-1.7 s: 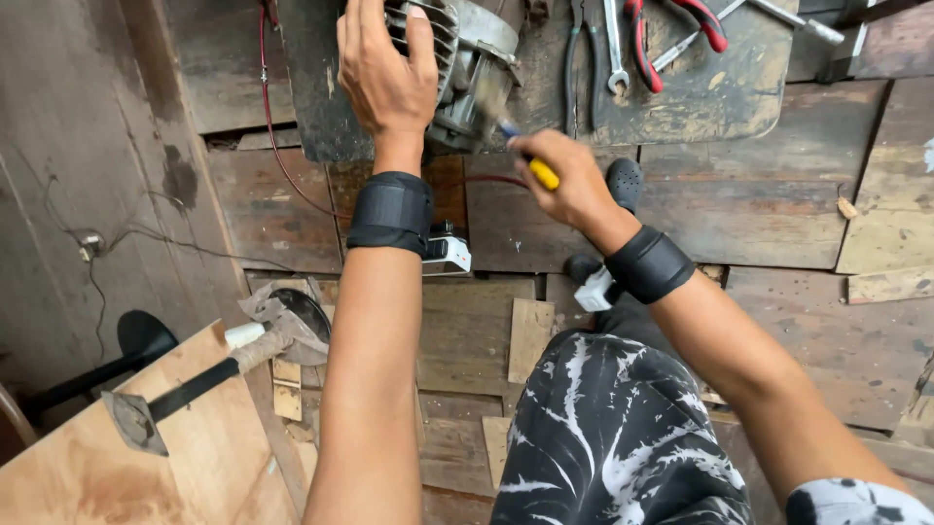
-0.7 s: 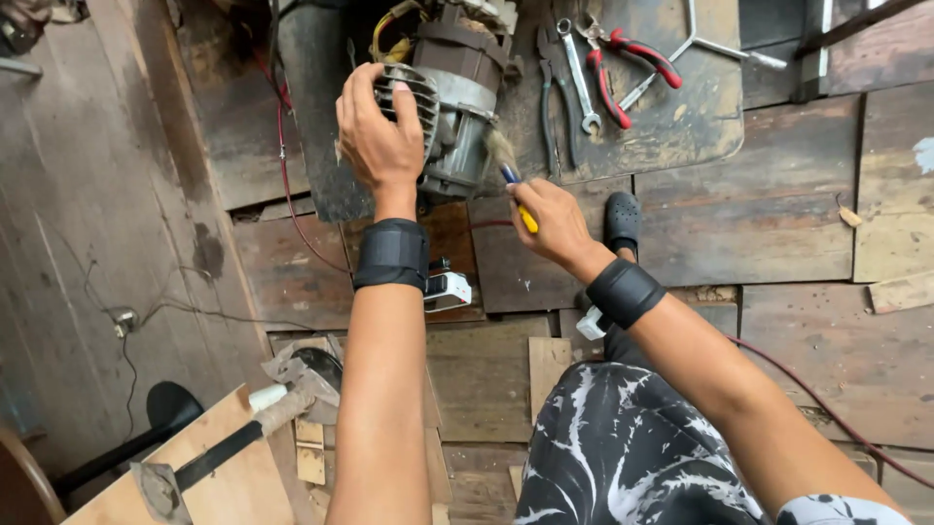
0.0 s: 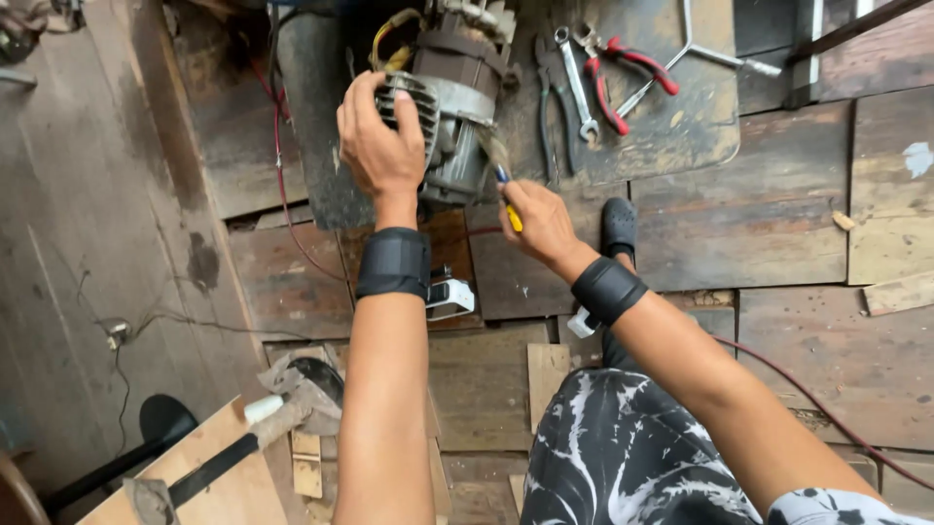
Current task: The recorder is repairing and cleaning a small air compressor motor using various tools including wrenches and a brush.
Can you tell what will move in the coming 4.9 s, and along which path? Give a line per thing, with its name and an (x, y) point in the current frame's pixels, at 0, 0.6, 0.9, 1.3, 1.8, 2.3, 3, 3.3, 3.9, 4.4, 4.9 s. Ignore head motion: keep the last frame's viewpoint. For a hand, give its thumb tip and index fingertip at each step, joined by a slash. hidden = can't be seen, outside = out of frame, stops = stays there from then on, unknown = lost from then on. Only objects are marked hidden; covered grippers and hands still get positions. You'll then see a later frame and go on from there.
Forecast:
paintbrush with yellow and blue handle: (504, 179) (503, 175) (506, 173) (524, 198) (523, 198) (525, 176) (515, 178) (526, 181) (523, 186) (520, 172) (513, 170)
right hand: (505, 201)/(503, 184) (501, 197)/(503, 184) (507, 199)/(506, 187) (531, 218)/(528, 206) (534, 215)/(526, 203) (533, 186)/(529, 172) (529, 193)/(523, 181) (540, 195)/(530, 185) (538, 194)/(529, 184) (529, 189)/(524, 176) (514, 198)/(510, 178)

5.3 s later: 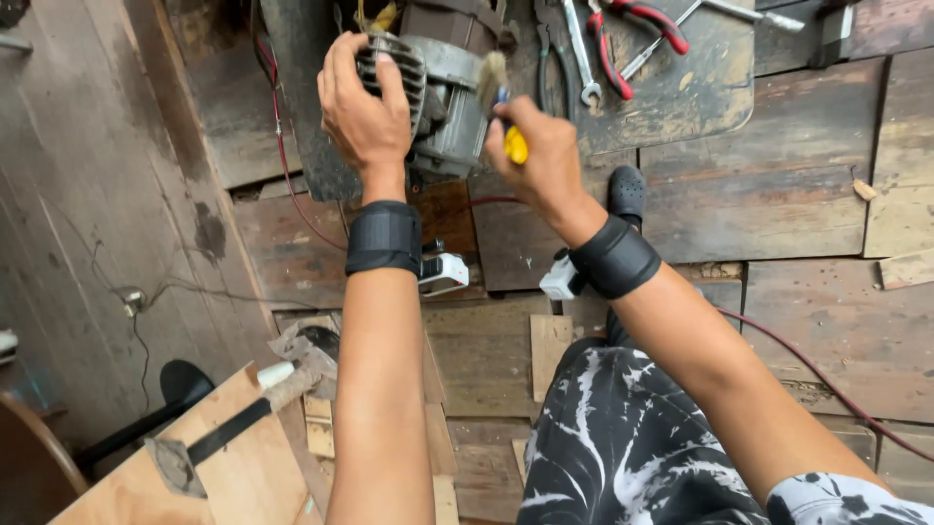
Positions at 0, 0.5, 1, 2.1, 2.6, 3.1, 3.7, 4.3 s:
paintbrush with yellow and blue handle: (504, 108) (499, 77) hidden (530, 142) (532, 131) (532, 122) (506, 159) (523, 166)
right hand: (497, 128)/(505, 114) (483, 47)/(508, 54) unknown

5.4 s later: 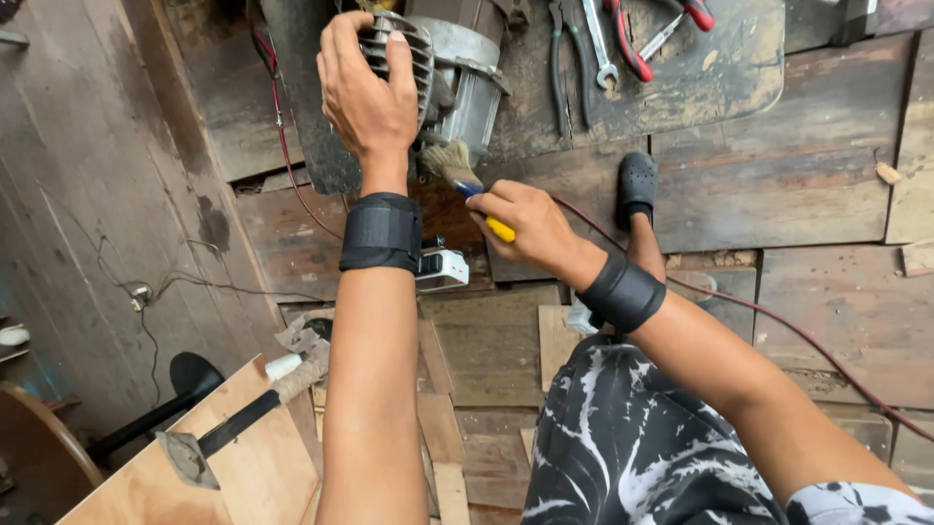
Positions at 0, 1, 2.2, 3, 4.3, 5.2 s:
paintbrush with yellow and blue handle: (470, 191) (457, 195) (473, 156) (465, 193) (391, 172) (422, 113)
finned metal compressor motor: (455, 61) (448, 67) (439, 70) (422, 67) (225, 158) (225, 158)
left hand: (395, 37)/(369, 25) (393, 27)/(362, 15) (388, 35)/(362, 23) (369, 86)/(360, 58) (330, 149)/(333, 136) (326, 181)/(323, 177)
right hand: (476, 218)/(475, 207) (457, 208)/(462, 201) (471, 179)/(463, 162) (490, 224)/(474, 213) (395, 192)/(387, 182) (424, 122)/(422, 118)

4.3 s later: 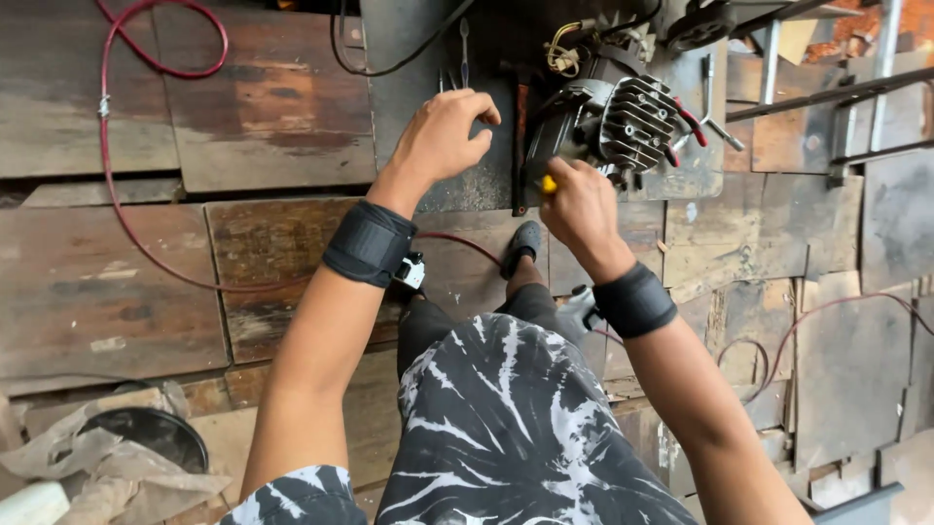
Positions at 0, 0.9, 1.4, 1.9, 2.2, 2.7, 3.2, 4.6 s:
paintbrush with yellow and blue handle: (558, 172) (580, 132) (588, 101) (571, 108) (600, 95) (598, 89) (593, 89) (538, 124)
left hand: (488, 129)/(491, 117) (440, 160)/(432, 154) (435, 173)/(430, 165) (441, 171)/(437, 162) (439, 173)/(435, 164) (432, 157)/(427, 159) (430, 167)/(434, 158) (394, 202)/(394, 197)
right hand: (543, 191)/(541, 180) (572, 139)/(573, 136) (581, 109)/(586, 105) (563, 114)/(561, 106) (589, 97)/(593, 94) (587, 98)/(592, 87) (579, 97)/(584, 88) (522, 142)/(527, 135)

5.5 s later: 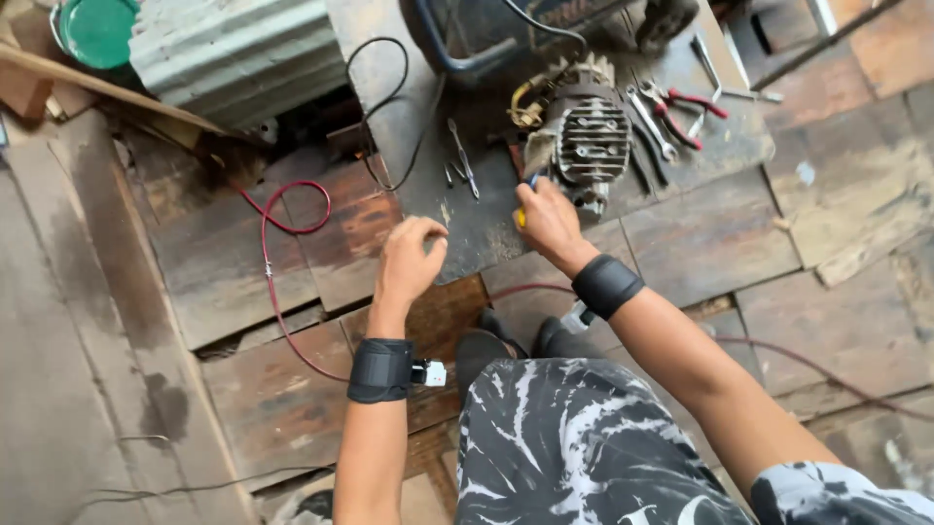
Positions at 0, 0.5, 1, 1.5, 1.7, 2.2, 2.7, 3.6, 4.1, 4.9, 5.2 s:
paintbrush with yellow and blue handle: (530, 181) (577, 146) (602, 165) (635, 164) (617, 172) (622, 148) (595, 148) (591, 156) (576, 156) stops
left hand: (442, 242)/(442, 236) outside outside outside outside outside outside outside outside outside outside
right hand: (519, 210)/(524, 200) (557, 177)/(564, 162) (599, 173)/(610, 166) (632, 171)/(639, 167) (617, 173)/(619, 172) (617, 163)/(621, 155) (592, 152)/(597, 148) (588, 165)/(592, 157) (574, 163)/(578, 156) (563, 162)/(570, 156) (566, 164)/(574, 157)

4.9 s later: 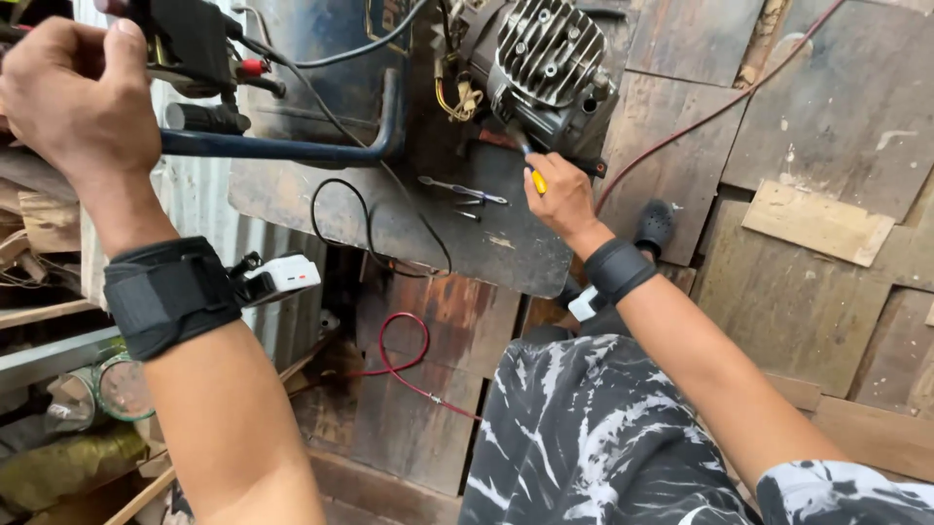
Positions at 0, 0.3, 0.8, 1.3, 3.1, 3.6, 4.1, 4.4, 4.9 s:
paintbrush with yellow and blue handle: (528, 156) (528, 159) (555, 126) (532, 103) outside outside (567, 33) (453, 138) (409, 181)
finned metal compressor motor: (540, 64) (540, 64) (540, 64) (540, 64) (540, 64) (540, 64) (540, 64) (439, 211) (456, 226)
left hand: (115, 54)/(123, 60) (141, 36)/(142, 44) outside (259, 60)/(244, 63) unknown
right hand: (526, 171)/(528, 160) (527, 174)/(529, 160) (549, 135)/(552, 122) (536, 118)/(536, 103) outside outside (578, 21)/(573, 14) (463, 134)/(458, 127) (421, 171)/(411, 162)

